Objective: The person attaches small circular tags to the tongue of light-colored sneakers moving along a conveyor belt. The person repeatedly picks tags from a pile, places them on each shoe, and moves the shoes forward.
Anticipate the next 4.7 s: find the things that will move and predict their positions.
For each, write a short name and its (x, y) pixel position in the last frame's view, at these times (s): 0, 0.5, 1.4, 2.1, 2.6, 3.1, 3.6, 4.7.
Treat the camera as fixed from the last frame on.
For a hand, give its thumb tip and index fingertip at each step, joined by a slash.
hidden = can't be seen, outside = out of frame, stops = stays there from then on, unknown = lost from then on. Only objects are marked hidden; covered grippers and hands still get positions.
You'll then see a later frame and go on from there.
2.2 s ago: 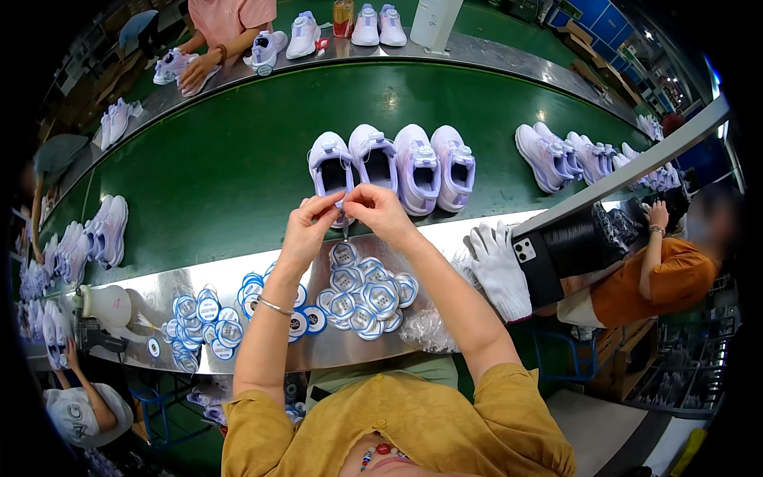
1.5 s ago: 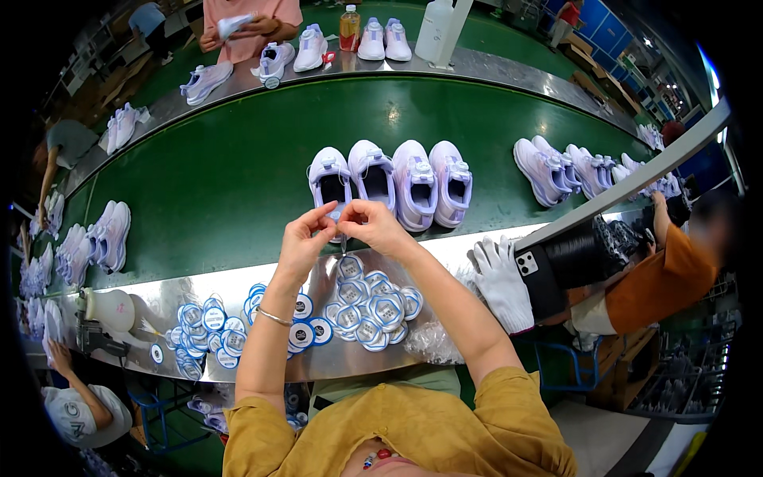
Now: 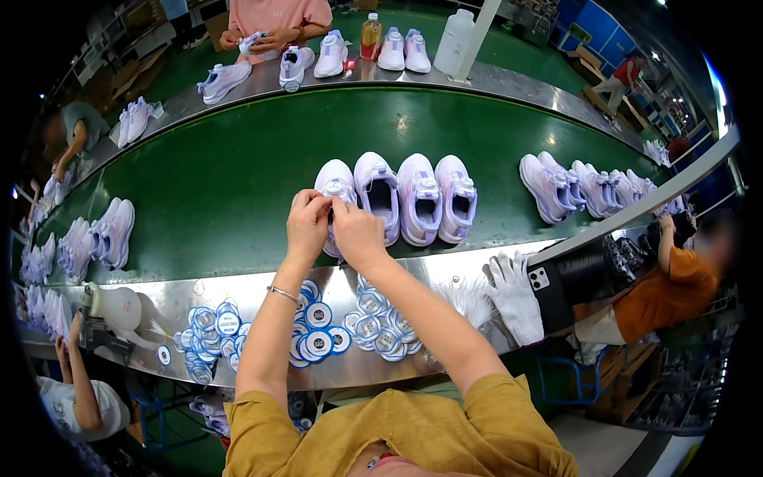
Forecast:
white and lilac sneaker: (335, 200) (331, 204) (321, 204) (311, 204) (303, 204) (293, 205) (284, 207) (272, 211)
left hand: (323, 208)/(329, 201) (323, 196)/(325, 192) (316, 196)/(317, 189) (311, 196)/(309, 188) (305, 199)/(300, 190) (296, 196)/(290, 187) (284, 194)/(280, 191) (275, 207)/(269, 200)
right hand: (339, 215)/(339, 205) (330, 224)/(328, 213) (315, 227)/(316, 213) (306, 228)/(303, 210) (300, 228)/(296, 212) (291, 229)/(292, 216) (287, 232)/(283, 214) (275, 235)/(275, 222)

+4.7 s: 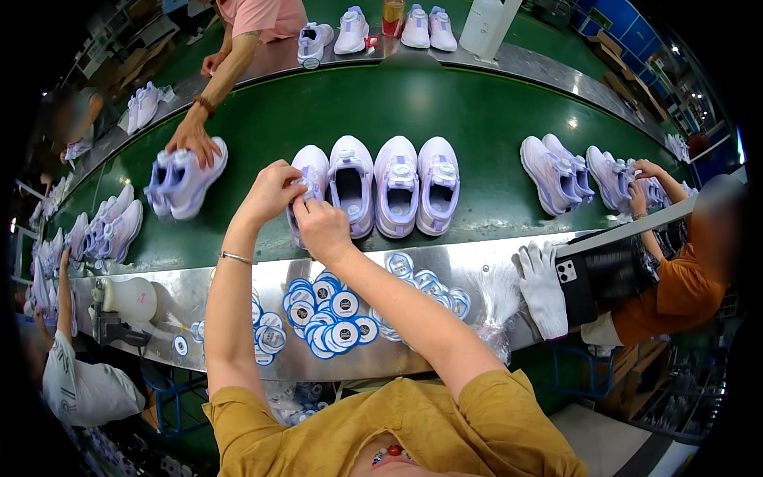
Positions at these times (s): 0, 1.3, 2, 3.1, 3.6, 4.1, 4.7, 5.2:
white and lilac sneaker: (309, 188) (301, 204) (237, 223) stops
white and lilac sneaker: (351, 185) (351, 185) (351, 185) (324, 207) (321, 203) (314, 207) (311, 206) (306, 208)
left hand: (301, 184)/(295, 177) (293, 202)/(283, 195) (279, 201)/(268, 193) (298, 207)/(302, 196) (304, 210)/(303, 201) (288, 206)/(290, 194) (308, 199)/(297, 191) (298, 201)/(294, 192)
right hand: (302, 214)/(302, 201) (296, 193)/(303, 188) (308, 188)/(307, 178) (339, 205)/(337, 195) (318, 214)/(318, 209) (315, 222)/(315, 212) (309, 228)/(307, 218) (301, 232)/(296, 216)

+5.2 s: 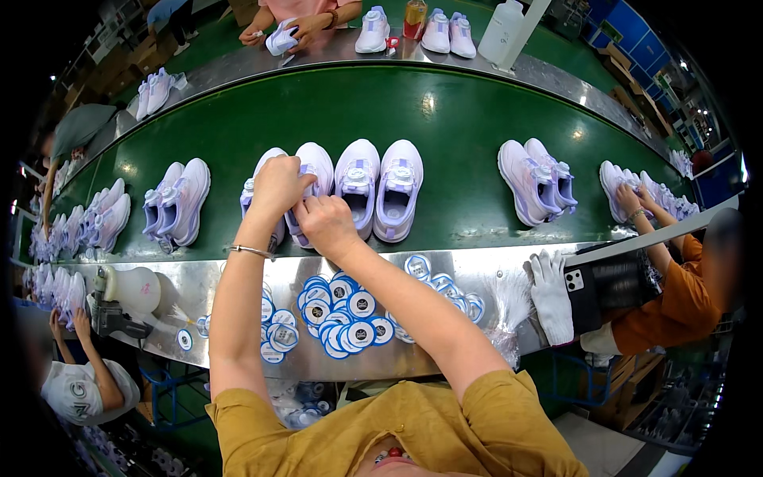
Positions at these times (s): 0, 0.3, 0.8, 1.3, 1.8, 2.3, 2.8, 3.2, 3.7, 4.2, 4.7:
white and lilac sneaker: (312, 190) (310, 190) (304, 191) (297, 193) (292, 193) (289, 193) (285, 192) (266, 201) stops
white and lilac sneaker: (356, 188) (356, 188) (356, 188) (356, 188) (356, 188) (356, 188) (356, 188) (356, 188) (356, 188) (374, 180) (469, 165)
white and lilac sneaker: (398, 191) (398, 191) (398, 191) (398, 191) (398, 191) (398, 191) (398, 191) (398, 191) (398, 191) (429, 182) (505, 177)
left hand: (303, 182)/(299, 172) (296, 180)/(295, 172) (295, 181)/(290, 172) (292, 186)/(285, 177) (284, 190)/(282, 178) (277, 190)/(273, 178) (262, 186)/(264, 168) (230, 238)/(228, 223) (367, 281)/(364, 265) (406, 210)/(398, 197) (493, 201)/(496, 180)
right hand: (305, 214)/(301, 197) (303, 214)/(297, 198) (298, 216)/(292, 197) (290, 217)/(287, 206) (284, 218)/(282, 207) (279, 219)/(276, 206) (271, 216)/(265, 200) (517, 227)/(516, 218) (510, 278)/(509, 272) (542, 287)/(540, 282) (497, 259)/(500, 251)

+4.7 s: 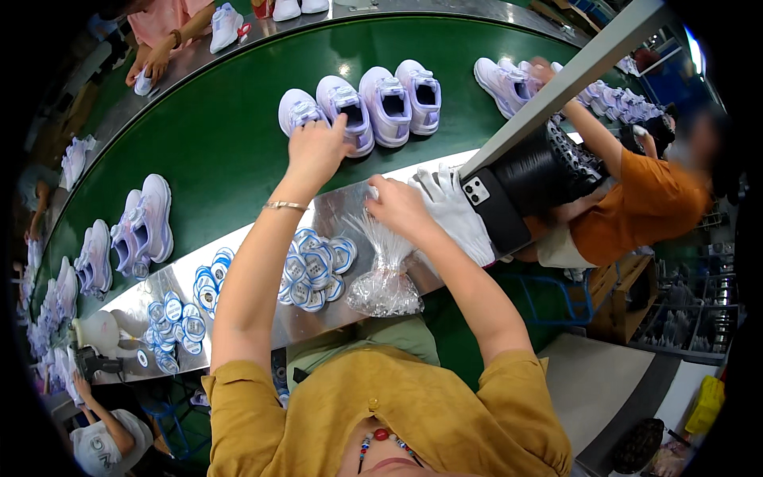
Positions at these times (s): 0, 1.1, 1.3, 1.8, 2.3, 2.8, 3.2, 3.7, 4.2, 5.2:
white and lilac sneaker: (304, 120) (279, 145) stops
white and lilac sneaker: (345, 114) (316, 129) stops
round grey blue-rimmed tag: hidden (304, 252) (299, 241) (287, 274) (287, 277) (289, 279) (296, 297) (300, 306) (297, 306) (256, 292)
clear plastic loop fastener: hidden (373, 217) (354, 243) (302, 265) (301, 268) (295, 273) (292, 296) (295, 300) (291, 299) (254, 283)
left hand: (344, 144)/(340, 122) (307, 260)/(301, 234) (303, 257)/(296, 234) (291, 271)/(294, 267) (288, 273)/(292, 269) (285, 281)/(292, 278) (293, 305)/(294, 302) (251, 289)/(238, 280) (245, 283)/(233, 278) (247, 287)/(246, 286)
right hand: (374, 201)/(378, 191) (369, 230)/(368, 226) (355, 245)/(355, 242) (301, 265)/(302, 267) (304, 270)/(312, 266) (304, 278)/(305, 276) (298, 304)/(299, 303) (295, 301)/(300, 304) (293, 302)/(298, 303) (257, 289)/(265, 289)

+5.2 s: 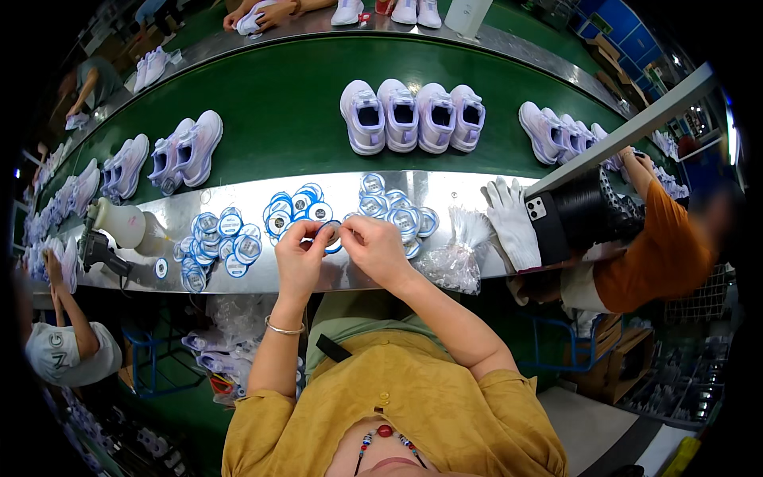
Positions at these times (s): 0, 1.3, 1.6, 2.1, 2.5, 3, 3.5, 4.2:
round grey blue-rimmed tag: (337, 236) (347, 203) (350, 183) (353, 156) (350, 148) (347, 150) (336, 146) (309, 141)
round blue and white tag: (330, 235) (349, 197) (351, 176) (355, 147) (355, 139) (349, 140) hidden hidden
clear plastic loop fastener: (339, 227) (366, 168) (362, 147) (348, 139) (355, 125) (340, 123) (329, 120) hidden
left hand: (328, 230)/(325, 229) (356, 159)/(356, 157) (352, 143)/(351, 144) (334, 134)/(335, 137) (349, 127)/(351, 125) (334, 127)/(336, 122) (329, 129)/(328, 116) (310, 136)/(311, 135)
right hand: (343, 231)/(348, 235) (382, 170)/(384, 170) (377, 150)/(378, 150) (373, 149)/(370, 139) (369, 130)/(365, 128) (346, 121)/(344, 118) (332, 128)/(333, 120) (455, 153)/(455, 147)

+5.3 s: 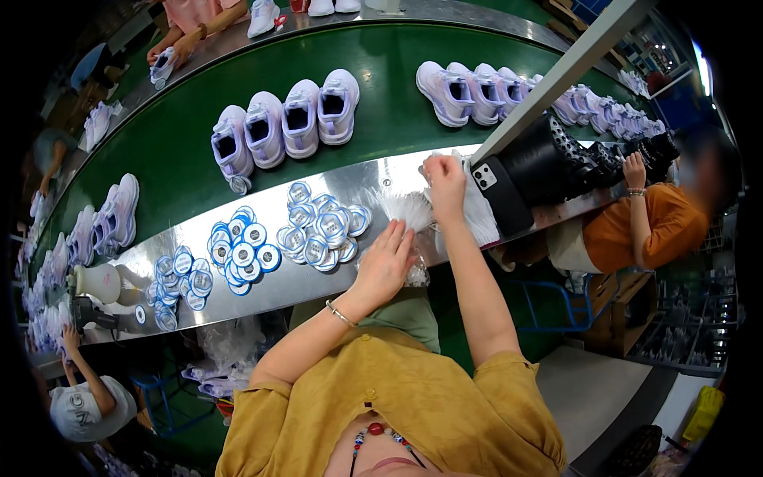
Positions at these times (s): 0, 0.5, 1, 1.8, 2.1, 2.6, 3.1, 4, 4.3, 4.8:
round grey blue-rimmed tag: hidden (334, 221) (317, 217) (310, 225) (315, 234) (305, 260) (303, 269) (267, 251) (267, 232) hidden
round blue and white tag: hidden hidden hidden hidden hidden (258, 250) (263, 249) (260, 252) (263, 233) hidden
clear plastic loop fastener: (423, 174) (405, 202) (361, 218) (326, 225) (321, 227) (302, 250) (297, 261) (266, 242) (264, 223) (287, 157)
left hand: (413, 259)/(411, 231) (339, 225)/(333, 205) (320, 214)/(317, 216) (304, 223)/(305, 218) (305, 231)/(310, 228) (300, 254)/(300, 252) (268, 251)/(254, 240) (261, 250)/(265, 249) (263, 225)/(266, 227) (270, 152)/(272, 152)
right hand: (433, 158)/(432, 164) (408, 199)/(410, 200) (358, 221)/(362, 220) (328, 224)/(333, 226) (326, 230)/(329, 229) (308, 255)/(306, 257) (298, 260)/(304, 263) (269, 245)/(276, 246) (271, 232)/(271, 221) (305, 158)/(307, 158)

